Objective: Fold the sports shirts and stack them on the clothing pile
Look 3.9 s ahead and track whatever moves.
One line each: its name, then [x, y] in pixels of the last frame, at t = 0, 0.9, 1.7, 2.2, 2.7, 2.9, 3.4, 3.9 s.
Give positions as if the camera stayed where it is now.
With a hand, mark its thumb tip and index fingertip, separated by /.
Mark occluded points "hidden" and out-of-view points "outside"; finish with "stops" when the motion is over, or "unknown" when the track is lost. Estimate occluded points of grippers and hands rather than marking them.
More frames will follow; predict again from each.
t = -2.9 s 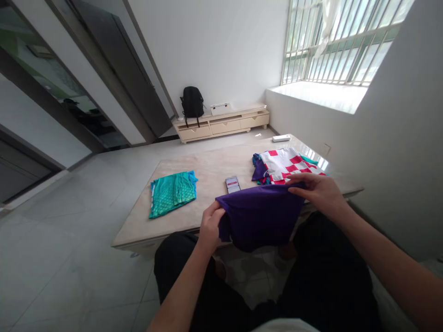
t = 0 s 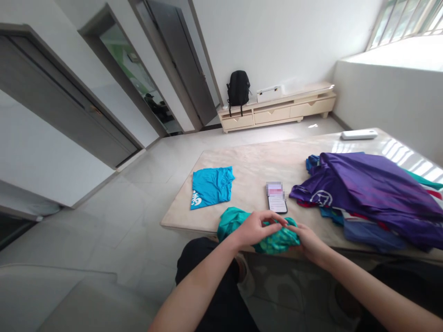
teal green sports shirt: [262, 233] [282, 250] outside outside outside outside outside outside
left hand: [280, 225]/[284, 224] [280, 238]/[279, 233] [283, 296]/[296, 286] outside outside [285, 330]/outside [270, 316]/[274, 324] [251, 312]/[265, 309]

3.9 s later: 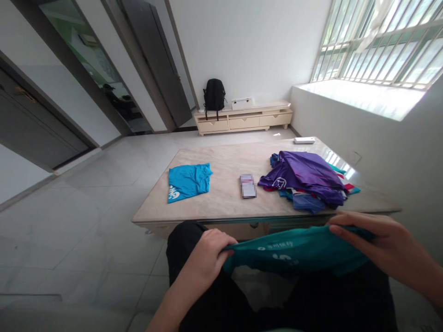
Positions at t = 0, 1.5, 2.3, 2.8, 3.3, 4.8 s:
teal green sports shirt: [298, 252] [276, 266] [286, 244] [282, 241] [259, 226] [151, 50]
left hand: [229, 251]/[238, 247] [262, 204]/[277, 203] [273, 216]/[271, 195] [276, 202]/[277, 200] [254, 190]/[257, 187] outside
right hand: [333, 232]/[329, 229] [290, 208]/[284, 210] [294, 205]/[290, 203] [279, 211]/[279, 195] [287, 211]/[281, 208] [198, 20]/[211, 22]

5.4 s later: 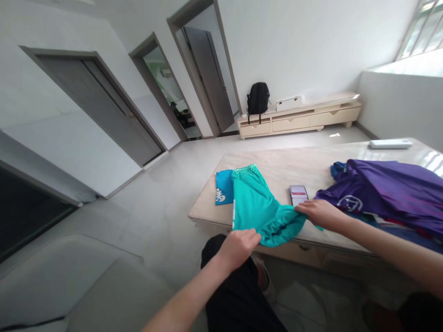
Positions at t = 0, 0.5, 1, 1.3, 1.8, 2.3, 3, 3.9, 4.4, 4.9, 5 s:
teal green sports shirt: [260, 207] [269, 208] [259, 195] [260, 198] [311, 245] outside [434, 182] [417, 195] stops
blue sports shirt: [224, 186] [224, 186] [224, 186] [224, 186] [224, 186] [224, 186] [224, 186] [242, 180] [347, 293] [337, 291] [324, 278]
left hand: [257, 238]/[255, 242] [250, 184]/[248, 182] [249, 226]/[247, 213] [241, 223]/[244, 221] [263, 208]/[267, 207] [392, 67]/[379, 79] [386, 216]/[394, 220] [246, 196]/[245, 196] [311, 268]/[316, 279] [309, 260]/[309, 261] [307, 261]/[304, 261]
right hand: [306, 210]/[296, 211] [295, 199]/[291, 197] [275, 217]/[271, 212] [275, 219]/[271, 219] [358, 232]/[344, 226] outside outside outside [334, 284]/[333, 297] [347, 309]/[338, 293] [343, 267]/[342, 266]

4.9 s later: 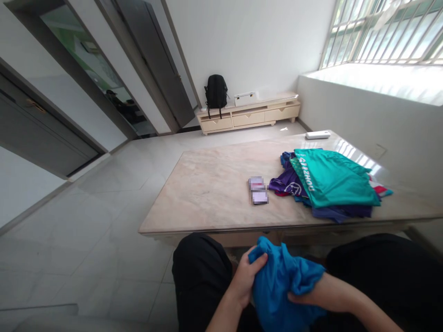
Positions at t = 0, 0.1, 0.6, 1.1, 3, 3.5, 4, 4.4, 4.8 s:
blue sports shirt: [284, 281] [274, 271] [282, 281] [288, 282] [299, 226] [279, 222] [283, 225] [288, 229] [308, 231]
left hand: [264, 252]/[266, 251] [264, 253]/[262, 252] [274, 262]/[270, 260] [282, 266]/[279, 262] [172, 225]/[165, 218] [140, 206]/[136, 205] [215, 212]/[215, 203] [269, 237]/[269, 233] [291, 248]/[283, 241]
right hand: [296, 286]/[289, 273] [292, 247]/[292, 246] [266, 199]/[262, 188] [267, 199]/[263, 186] [426, 224]/[423, 220] unknown

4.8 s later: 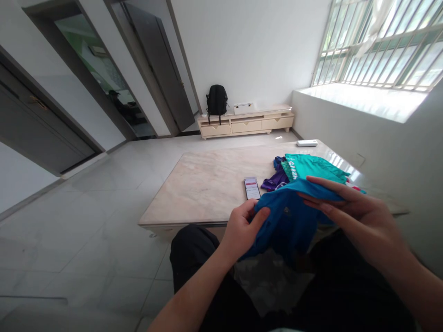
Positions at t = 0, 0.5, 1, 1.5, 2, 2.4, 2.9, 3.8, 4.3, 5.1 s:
blue sports shirt: [291, 217] [277, 254] [284, 248] [294, 226] [284, 222] [276, 232] [278, 261] [281, 241] [281, 246] [284, 231]
left hand: [270, 211]/[267, 213] [294, 215]/[293, 228] [253, 251]/[254, 252] [237, 225]/[235, 223] [235, 208]/[237, 209] [254, 201]/[244, 218] [282, 230]/[274, 236] [277, 227]/[281, 226] [261, 213]/[265, 211] [259, 219]/[259, 220]
right hand: [320, 201]/[312, 178] [286, 227]/[277, 205] [298, 202]/[296, 198] [321, 188]/[322, 184] [326, 187]/[326, 186] [302, 210]/[313, 220] [285, 229]/[279, 234] [286, 229]/[279, 222] [280, 223]/[281, 212] [295, 212]/[295, 213]

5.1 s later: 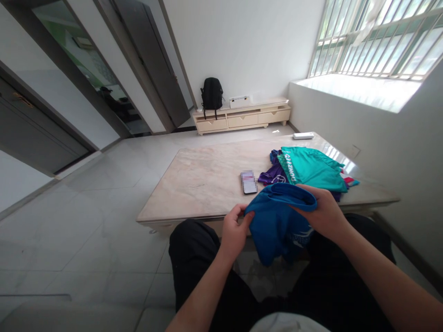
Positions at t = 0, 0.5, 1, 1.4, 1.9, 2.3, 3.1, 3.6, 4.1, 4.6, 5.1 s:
blue sports shirt: [278, 221] [292, 232] [292, 262] [234, 201] [157, 20] [208, 162] [210, 192] [208, 191] [224, 225] [325, 109] [309, 147]
left hand: [254, 211]/[254, 211] [252, 231]/[251, 225] unknown
right hand: [288, 202]/[288, 203] [304, 218]/[302, 218] [303, 255]/[297, 250] [241, 151]/[243, 152] outside [224, 165]/[223, 165] [208, 169]/[209, 163] [223, 217]/[218, 203] [257, 197]/[255, 199] [347, 73]/[341, 78] [340, 155]/[330, 154]

